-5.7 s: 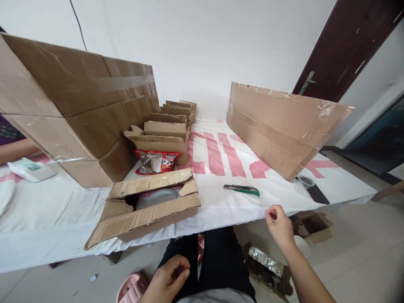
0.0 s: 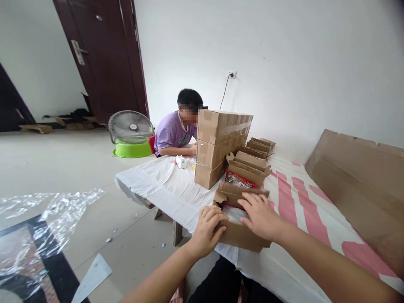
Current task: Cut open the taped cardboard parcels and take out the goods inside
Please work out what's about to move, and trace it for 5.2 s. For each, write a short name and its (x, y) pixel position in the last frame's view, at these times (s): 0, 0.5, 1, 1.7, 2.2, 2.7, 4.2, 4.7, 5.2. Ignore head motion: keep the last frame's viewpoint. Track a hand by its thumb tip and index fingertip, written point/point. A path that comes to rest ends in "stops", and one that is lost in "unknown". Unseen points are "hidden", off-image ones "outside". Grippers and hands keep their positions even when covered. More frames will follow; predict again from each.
open cardboard box with torn flaps: (242, 221) (242, 218) (240, 227) (238, 221) (243, 222) (238, 198) (239, 191) stops
pink wet wipes pack: (237, 216) (237, 216) (236, 220) (267, 180) (287, 253) (284, 249) (314, 246) (236, 211) (231, 212)
left hand: (223, 225)/(228, 220) (224, 229)/(228, 222) (216, 241)/(215, 192) (217, 234)/(213, 195) (220, 230)/(215, 197) (219, 204)/(218, 192) (287, 239)/(286, 222) (217, 218)/(218, 205) (219, 222)/(227, 204)
right hand: (243, 216)/(238, 203) (246, 225)/(239, 214) (246, 231)/(238, 218) (269, 198)/(281, 181) (285, 251)/(293, 243) (282, 253)/(297, 244) (318, 257)/(325, 259) (247, 231)/(248, 222) (243, 231)/(241, 227)

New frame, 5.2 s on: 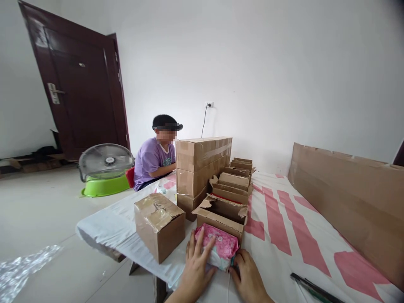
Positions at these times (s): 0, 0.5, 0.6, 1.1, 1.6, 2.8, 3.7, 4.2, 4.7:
open cardboard box with torn flaps: (221, 215) (224, 202) (225, 198) (226, 192) stops
pink wet wipes pack: (217, 245) (222, 225) (223, 220) (223, 210) stops
taped cardboard parcel: (160, 226) (160, 226) (160, 226) (160, 226) (160, 226) (248, 267) (250, 270) (249, 277) (250, 274)
green utility knife: (319, 291) (319, 291) (319, 291) (319, 291) (319, 291) (319, 291) (314, 257) (247, 239) (283, 259)
empty open cardboard box: (232, 187) (233, 180) (233, 178) stops
left hand: (206, 261)/(212, 236) (217, 241)/(219, 218) (219, 233)/(220, 213) (217, 227)/(210, 211) (185, 259)/(186, 243) (216, 237)/(219, 236) (221, 288)/(224, 235) (222, 294)/(223, 234) (222, 291)/(223, 235)
right hand: (234, 266)/(231, 262) (238, 265)/(236, 269) (238, 265)/(235, 269) (237, 265)/(236, 271) (236, 265)/(235, 273) (266, 298)/(283, 266) (316, 266)/(314, 254) (257, 244)/(241, 238) (302, 263)/(280, 258)

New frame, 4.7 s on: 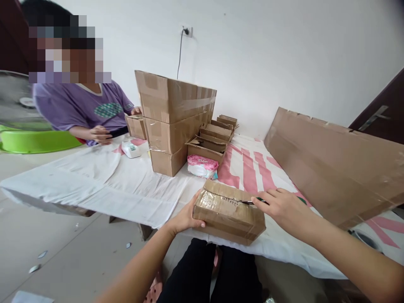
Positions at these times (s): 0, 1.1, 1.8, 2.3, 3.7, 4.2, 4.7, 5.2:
green utility knife: (260, 201) (279, 225) (280, 234) stops
right hand: (273, 203)/(256, 201) (288, 230)/(278, 220) (260, 206)/(252, 210) (261, 209)/(254, 215) (261, 208)/(256, 214) (259, 211)/(255, 215) (258, 209)/(255, 214) (267, 200)/(264, 203)

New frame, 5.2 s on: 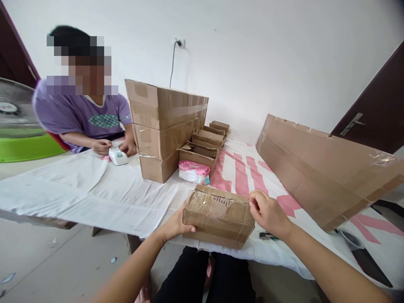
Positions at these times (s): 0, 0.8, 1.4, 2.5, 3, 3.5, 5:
right hand: (255, 202)/(251, 205) (286, 264)/(279, 254) (245, 224)/(241, 221) (237, 210)/(231, 209) (232, 202)/(227, 200) (231, 205)/(226, 203) (239, 220)/(244, 212)

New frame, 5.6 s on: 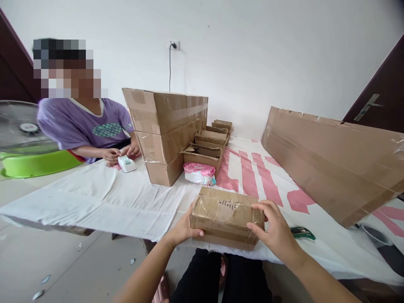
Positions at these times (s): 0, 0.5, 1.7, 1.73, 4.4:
taped cardboard parcel: (227, 219) (225, 224) (227, 220) (228, 219) (225, 207)
left hand: (202, 235)/(202, 198) (203, 231)/(203, 200) (191, 208)/(198, 200) (196, 213)/(202, 205) unknown
right hand: (251, 221)/(253, 208) (242, 228)/(236, 225) (240, 222)/(237, 196) (240, 224)/(237, 197) (210, 220)/(210, 208)

